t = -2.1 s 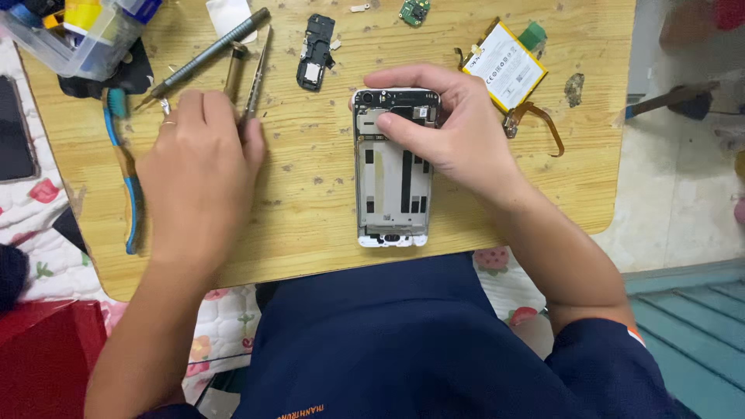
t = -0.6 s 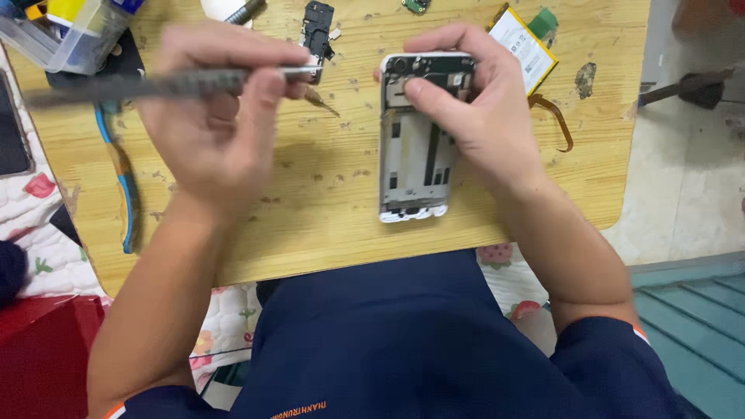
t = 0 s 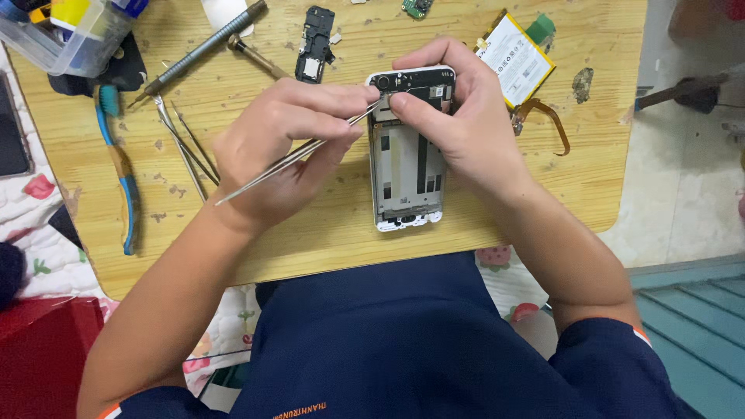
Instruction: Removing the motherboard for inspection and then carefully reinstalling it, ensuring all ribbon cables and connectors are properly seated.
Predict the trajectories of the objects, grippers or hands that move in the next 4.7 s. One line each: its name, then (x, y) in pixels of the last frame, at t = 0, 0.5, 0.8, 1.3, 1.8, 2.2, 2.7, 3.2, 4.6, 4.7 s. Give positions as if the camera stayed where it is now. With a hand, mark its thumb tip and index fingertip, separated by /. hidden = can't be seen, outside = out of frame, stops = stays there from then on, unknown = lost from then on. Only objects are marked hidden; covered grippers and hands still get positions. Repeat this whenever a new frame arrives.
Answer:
long steel tweezers with perforated grip: (298, 154) (305, 159) (310, 168) (323, 191) (327, 196) (328, 201) (334, 209) (334, 216) (326, 209) (326, 209)
left hand: (353, 129)/(350, 132) (353, 128)/(350, 134) (355, 134)/(353, 140) (363, 152)/(364, 153) (360, 158)/(369, 153) (359, 158)/(364, 158) (363, 159)/(363, 163) (360, 173)/(362, 170) (356, 170)/(365, 162) (354, 170)/(366, 162)
right hand: (391, 97)/(404, 73) (387, 98)/(403, 74) (389, 100)/(405, 76) (391, 107)/(414, 83) (393, 108)/(414, 86) (393, 106)/(412, 87) (393, 109)/(414, 90) (393, 113)/(418, 92) (399, 111)/(429, 91) (400, 112)/(428, 92)

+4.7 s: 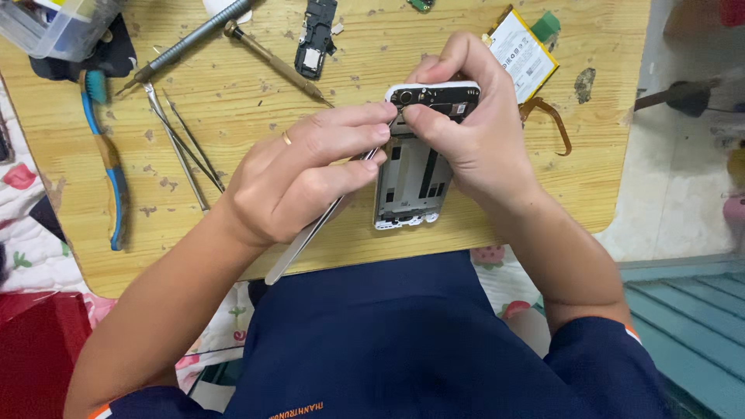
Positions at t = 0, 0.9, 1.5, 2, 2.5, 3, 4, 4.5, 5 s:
long steel tweezers with perforated grip: (332, 207) (325, 203) (312, 188) (311, 171) (328, 197) (326, 206) (323, 201) (317, 203) (315, 193)
left hand: (361, 167)/(374, 159) (358, 166)/(371, 158) (364, 144)/(360, 148) (365, 135)/(362, 141) (367, 163)/(375, 155) (377, 163)/(373, 164) (352, 163)/(371, 160) (361, 164)/(362, 162) (367, 153)/(362, 153)
right hand: (408, 108)/(437, 88) (399, 108)/(426, 86) (400, 110)/(418, 87) (398, 109)/(417, 88) (400, 112)/(426, 92) (405, 118)/(434, 96) (400, 116)/(424, 92) (398, 114)/(427, 93) (400, 116)/(417, 94)

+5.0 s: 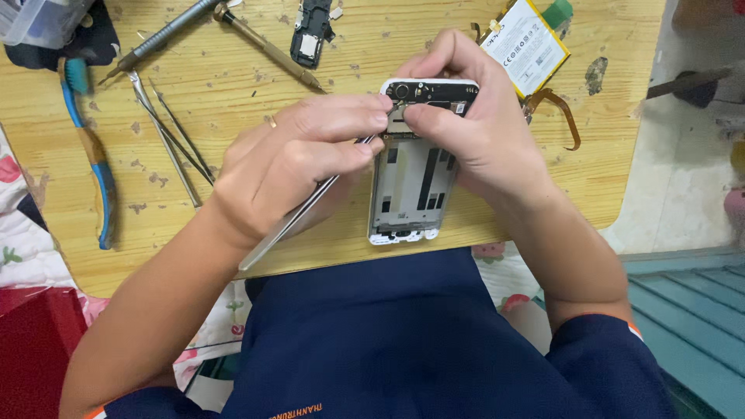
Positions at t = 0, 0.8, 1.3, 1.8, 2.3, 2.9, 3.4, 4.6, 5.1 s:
long steel tweezers with perforated grip: (315, 196) (300, 155) (327, 200) (329, 209) (335, 214) (329, 214) (334, 218) (333, 222) (334, 225)
left hand: (372, 151)/(367, 152) (375, 122)/(362, 131) (372, 154)/(379, 151) (363, 166)/(380, 161) (368, 167)/(377, 162) (366, 164)/(372, 160) (377, 156)/(374, 163) (373, 167)/(379, 164) (367, 185)/(382, 173)
right hand: (406, 109)/(425, 86) (401, 108)/(403, 72) (407, 110)/(419, 83) (399, 102)/(417, 83) (402, 102)/(420, 79) (405, 108)/(416, 78) (405, 107)/(416, 79) (407, 109)/(425, 85) (399, 110)/(430, 88)

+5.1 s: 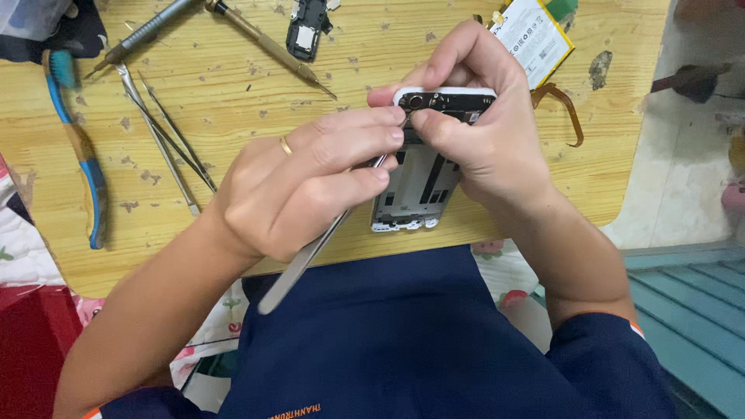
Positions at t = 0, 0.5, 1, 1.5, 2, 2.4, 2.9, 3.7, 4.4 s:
long steel tweezers with perforated grip: (333, 227) (188, 104) (174, 66) (283, 163) (260, 106) (271, 121) (289, 171) (308, 185) (321, 196)
left hand: (368, 185)/(383, 173) (304, 94)/(301, 85) (228, 79)/(288, 79) (370, 140)/(356, 145) (362, 110)/(311, 88) (368, 118)/(327, 103) (366, 140)/(348, 147) (377, 148)/(358, 147) (381, 158)/(369, 150)
right hand: (401, 107)/(433, 84) (413, 94)/(430, 56) (403, 106)/(400, 75) (401, 106)/(400, 78) (397, 102)/(398, 78) (402, 103)/(401, 75) stops

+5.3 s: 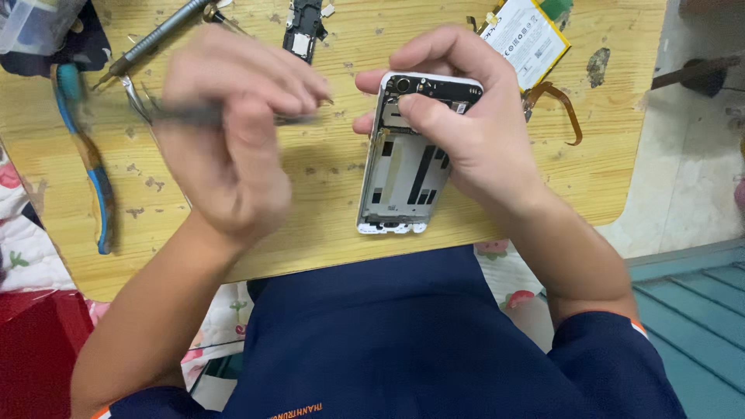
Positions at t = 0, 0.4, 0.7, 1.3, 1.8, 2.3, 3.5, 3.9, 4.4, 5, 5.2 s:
long steel tweezers with perforated grip: (221, 115) (330, 56) (332, 53) (327, 47) (321, 50) (321, 48) (329, 41) (330, 46) (341, 49) (334, 51) (330, 50)
left hand: (246, 99)/(294, 104) (364, 101)/(368, 88) (366, 108)/(361, 102) (365, 110)/(358, 106) (368, 109)/(365, 97) (375, 109)/(365, 97) (365, 104)/(372, 90) (353, 107)/(362, 100) (346, 107)/(330, 114) (351, 106)/(362, 104) (352, 104)/(368, 102)
right hand: (393, 98)/(400, 71) (399, 92)/(395, 55) (389, 97)/(387, 48) (387, 102)/(384, 55) (389, 101)/(386, 53) (389, 99)/(389, 51) (393, 98)/(390, 42) (392, 97)/(388, 47) (389, 101)/(384, 55) (392, 100)/(388, 47) (388, 100)/(382, 45)

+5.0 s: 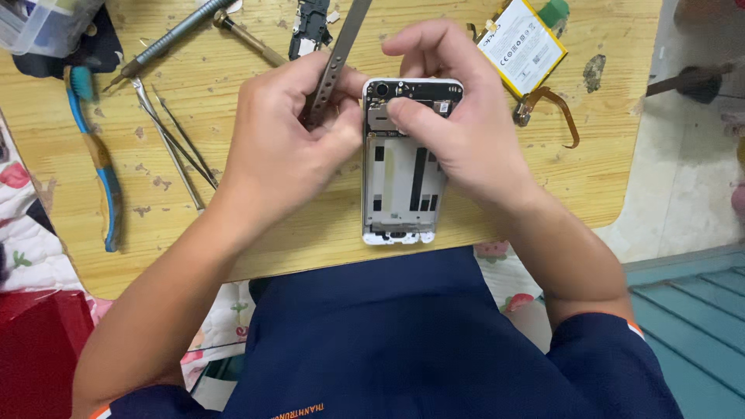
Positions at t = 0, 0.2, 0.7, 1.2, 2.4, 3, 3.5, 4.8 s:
opened white smartphone: (406, 163) (409, 169) (401, 159) (394, 159) (395, 160) (452, 41) (449, 43) (374, 146)
long steel tweezers with perforated grip: (340, 56) (336, 55) (340, 51) (334, 48) (326, 39) (168, 18) (150, 15) (139, 73)
left hand: (355, 109)/(366, 107) (355, 107)/(371, 105) (352, 111)/(355, 109) (363, 105)/(356, 101) (367, 76)/(344, 103) outside (150, 38)/(139, 12) (368, 138)/(356, 40)
right hand: (394, 104)/(391, 53) (391, 104)/(385, 51) (390, 100)/(386, 49) (380, 105)/(379, 51) (373, 99)/(374, 49) (464, 19)/outside (448, 39)/outside (470, 58)/(457, 16)

